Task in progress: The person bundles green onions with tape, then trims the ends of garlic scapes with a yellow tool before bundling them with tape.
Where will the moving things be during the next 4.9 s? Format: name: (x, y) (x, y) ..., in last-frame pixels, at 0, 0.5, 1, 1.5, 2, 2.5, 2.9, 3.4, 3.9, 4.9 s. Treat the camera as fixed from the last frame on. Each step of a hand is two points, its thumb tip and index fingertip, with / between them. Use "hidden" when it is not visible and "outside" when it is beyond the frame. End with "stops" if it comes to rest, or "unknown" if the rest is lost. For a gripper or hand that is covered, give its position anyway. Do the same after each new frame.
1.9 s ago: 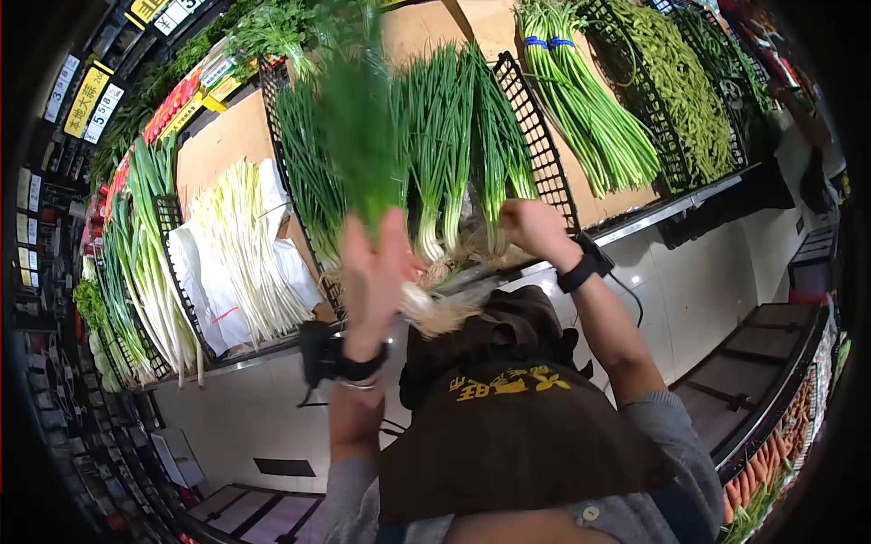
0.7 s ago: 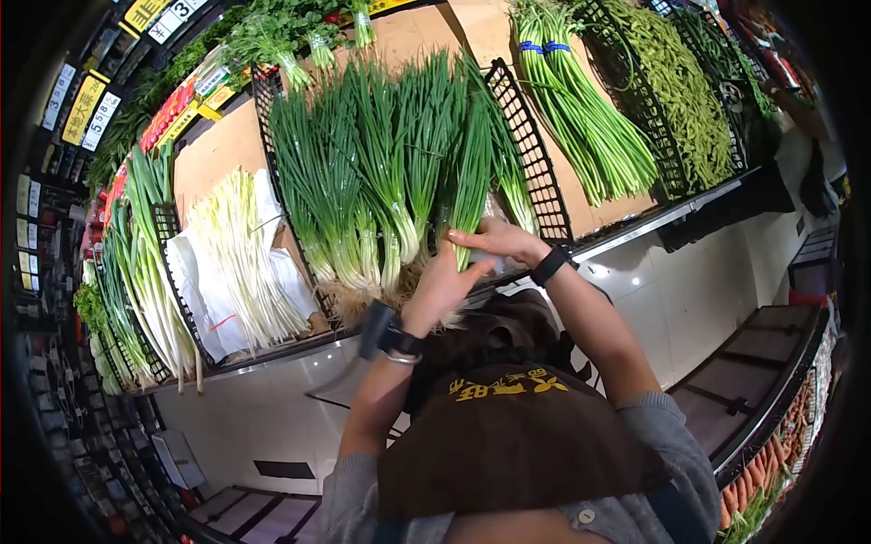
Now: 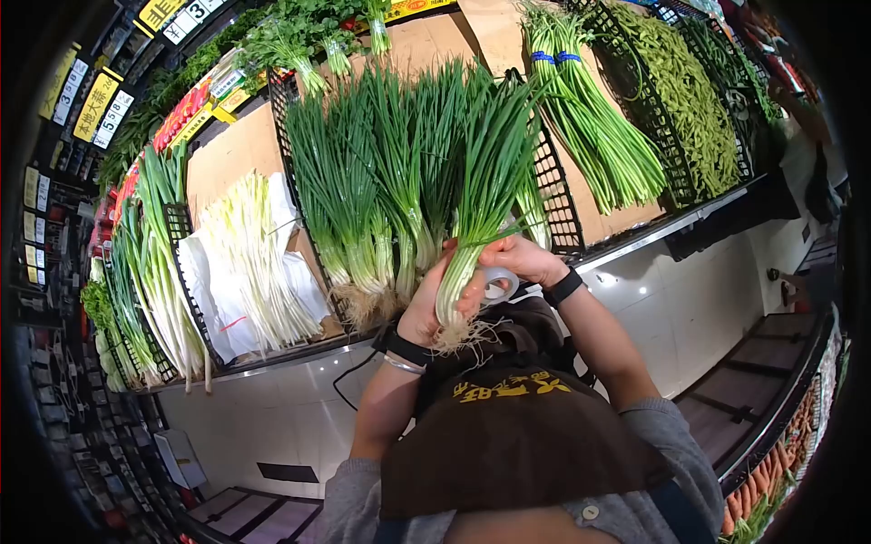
bunch of green onions: (485, 197) (466, 202) (482, 197) (455, 209) (439, 207) (400, 191) (334, 190) stops
bunch of green onions: (529, 197) (529, 197) (529, 197) (529, 197) (529, 197) (529, 197) (529, 197) (529, 197) (533, 174) (496, 188)
roll of clear tape: (498, 284) (496, 282) (512, 263) (509, 285) hidden hidden hidden (624, 267) (693, 265) (489, 262)
left hand: (454, 248)/(478, 267) (465, 234)/(455, 233) (333, 354)/(313, 333) (459, 288)/(469, 284) (476, 268)/(467, 256) (413, 245)/(441, 213) (402, 206)/(390, 199) (444, 64)/(442, 64) (544, 222)/(529, 221) (481, 240)/(464, 214)
right hand: (477, 256)/(469, 264) (471, 260)/(476, 268) (487, 251)/(504, 261) (478, 265)/(469, 266) (453, 260)/(472, 259) (478, 255)/(483, 256) (539, 230)/(542, 238) (618, 239)/(613, 248) (703, 233)/(695, 235) (474, 229)/(466, 237)

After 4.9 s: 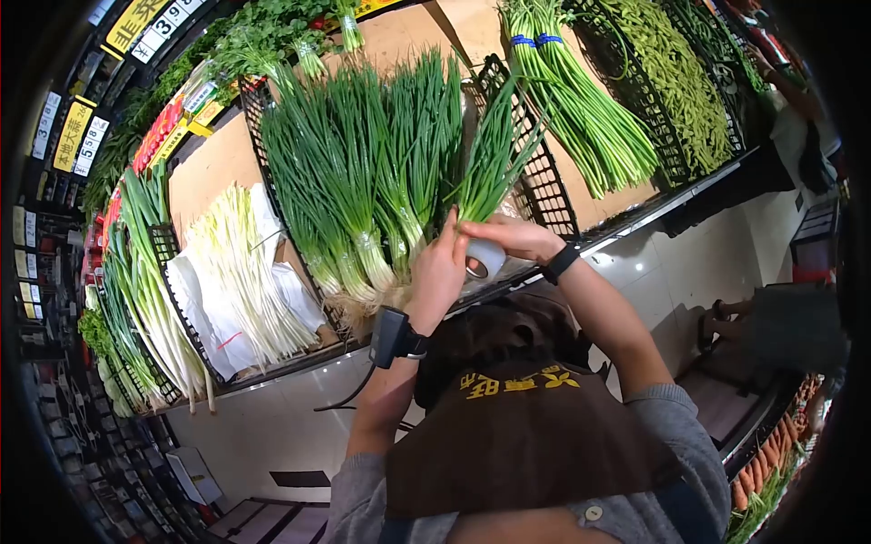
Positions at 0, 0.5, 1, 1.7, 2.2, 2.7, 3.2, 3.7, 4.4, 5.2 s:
bunch of green onions: (483, 184) (502, 194) (565, 138) (558, 160) (544, 165) (544, 179) (487, 193) (488, 173) (487, 98) (483, 158)
roll of clear tape: (482, 260) (519, 259) (566, 196) (577, 212) (574, 214) (571, 240) (552, 238) (569, 218) (591, 191) (465, 252)
left hand: (471, 238)/(452, 212) (471, 223)/(502, 243) (393, 316)/(398, 324) (543, 184)/(540, 179) (456, 195)/(424, 163) (551, 233)/(562, 248) (530, 240)/(527, 245) (548, 233)/(489, 219) (524, 140)/(478, 134) (423, 243)/(389, 232)
right hand: (463, 228)/(455, 235) (500, 241)/(480, 235) (562, 162)/(544, 165) (564, 200)/(553, 206) (553, 207)/(552, 213) (548, 220)/(530, 226) (529, 221)/(520, 227) (516, 222)/(519, 219) (577, 157)/(576, 171) (425, 239)/(431, 220)

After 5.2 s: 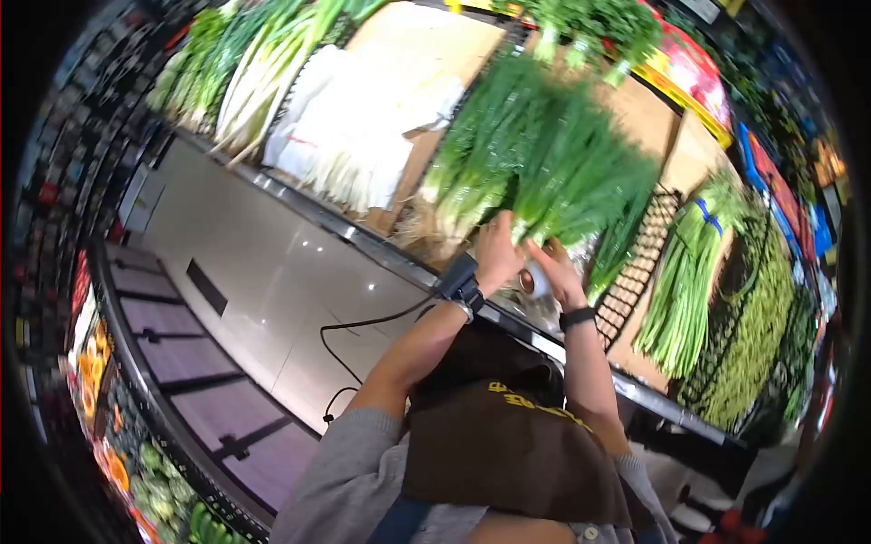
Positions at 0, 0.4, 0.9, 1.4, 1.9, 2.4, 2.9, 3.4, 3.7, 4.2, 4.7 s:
large handful of green onion bunches: (561, 190) (597, 223) (606, 229) (613, 217) stops
roll of clear tape: (535, 280) (595, 323) (560, 304) (536, 269) (688, 376) (717, 386) (735, 392) stops
left hand: (520, 243)/(511, 210) (566, 283)/(559, 245) (531, 270)/(536, 234) (462, 187)/(444, 144) (465, 157)/(451, 129) (675, 286)/(678, 257) (702, 105)/(696, 76) (711, 249)/(702, 224) (709, 254)/(703, 217) (705, 252)/(697, 215) (698, 245)/(692, 216)
right hand: (530, 242)/(538, 236) (586, 291)/(607, 277) (555, 269)/(565, 261) (520, 242)/(531, 212) (709, 354)/(705, 336) (736, 385)/(752, 370) (743, 354)/(746, 346) (722, 234)/(731, 229) (720, 344)/(718, 342) (658, 447)/(658, 437) (628, 451)/(624, 450)

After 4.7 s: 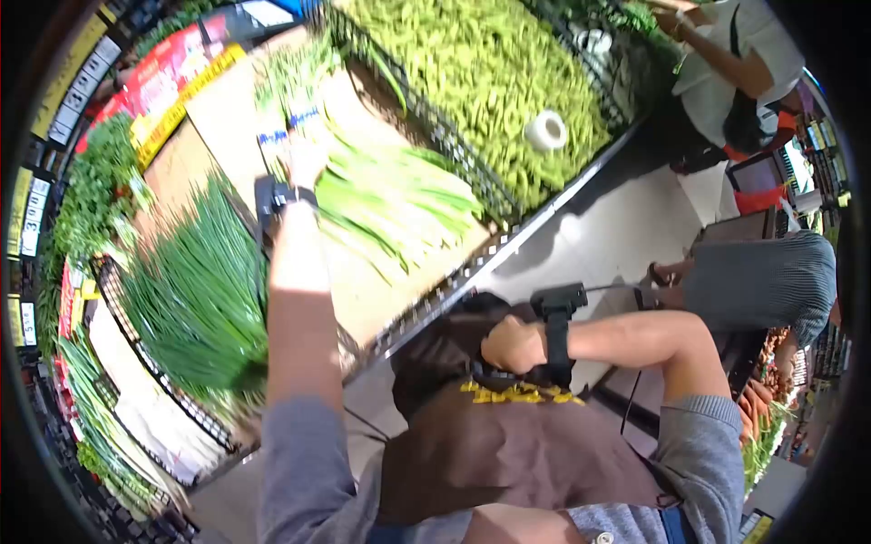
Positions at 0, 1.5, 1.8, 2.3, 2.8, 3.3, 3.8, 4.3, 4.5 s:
yellow utility knife: hidden hidden hidden (471, 268) (389, 164) (360, 146) (349, 151) (339, 44) (312, 141)
bunch of garlic scapes: (340, 211) (340, 211) (340, 211) (340, 211) (340, 211) (340, 211) (340, 211) (340, 211) (308, 206)
bunch of garlic scapes: (381, 177) (381, 177) (381, 177) (381, 177) (381, 177) (381, 177) (356, 188) (352, 177) (360, 188)
left hand: (328, 149)/(298, 144) (332, 151)/(298, 149) (333, 152)/(296, 149) (332, 152)/(300, 148) (331, 154)/(300, 148) (323, 159)/(300, 146) (323, 158)/(297, 145) (323, 156)/(291, 145) (298, 180)/(264, 179)
right hand: (501, 368)/(502, 365) (506, 372)/(501, 364) (497, 378)/(492, 362) (535, 288)/(493, 271) (421, 181)/(416, 196) (372, 142)/(357, 157) (356, 145)/(345, 161) (349, 36)/(332, 56) (312, 135)/(309, 152)

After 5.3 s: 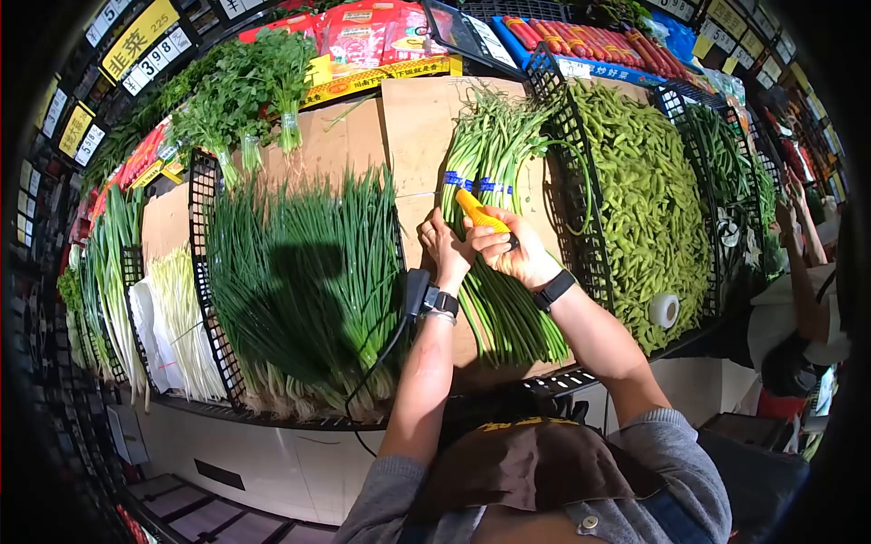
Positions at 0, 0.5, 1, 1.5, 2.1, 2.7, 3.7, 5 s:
yellow utility knife: (483, 218) (575, 243) (564, 404) (560, 440) (553, 462) (543, 454) (561, 467) (527, 438)
bunch of garlic scapes: (463, 258) (482, 257) (488, 265) (453, 259) (458, 252) (451, 248) (456, 260) (443, 256)
left hand: (482, 230)/(435, 209) (474, 235)/(425, 217) (486, 301)/(462, 289) (462, 300)/(432, 289) (498, 278)/(493, 282) (488, 286)/(478, 276) (485, 287)/(482, 278) (475, 286)/(471, 278)
right hand: (489, 205)/(475, 218) (594, 254)/(572, 255) (571, 423)/(566, 402) (575, 455)/(569, 439) (575, 477)/(567, 463) (565, 470)/(558, 460) (580, 487)/(578, 480) (514, 304)/(501, 295)

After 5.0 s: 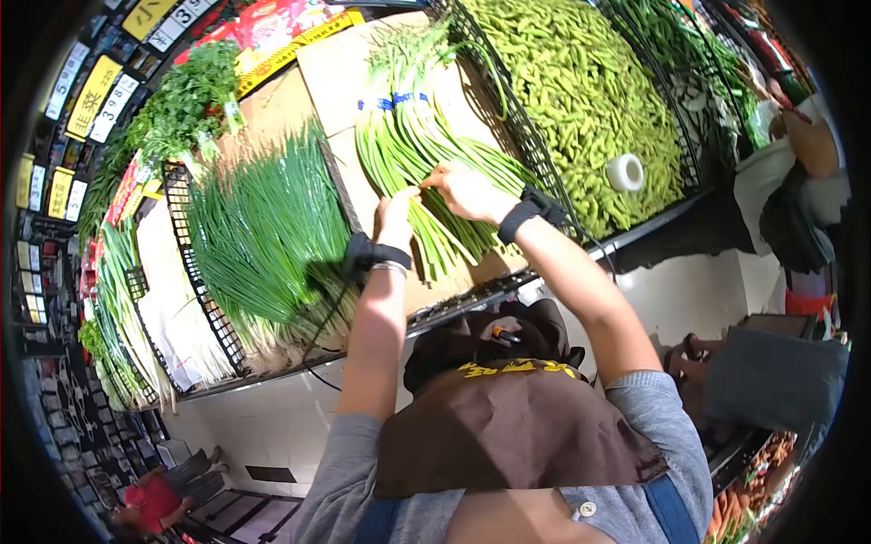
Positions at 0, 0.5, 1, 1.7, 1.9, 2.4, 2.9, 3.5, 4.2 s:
bunch of garlic scapes: (391, 180) (384, 182) (385, 175) (272, 16) (195, 40) (422, 167) (725, 246) (656, 350) (581, 372)
bunch of garlic scapes: (449, 152) (434, 152) (445, 156) (435, 141) (433, 144) (462, 161) stops
left hand: (415, 192)/(412, 187) (407, 185)/(401, 178) (404, 180)/(399, 178) (276, 13)/(293, 6) outside (446, 203)/(455, 206) (544, 259)/(542, 198) (636, 263)/(632, 267) (580, 338)/(575, 334)
right hand: (446, 191)/(431, 187) (438, 160)/(417, 163) (418, 176)/(405, 174) (418, 181)/(419, 173) (414, 177)/(414, 173) (396, 166)/(389, 165) (688, 203)/(695, 212) (674, 374)/(668, 357) (569, 377)/(569, 372)

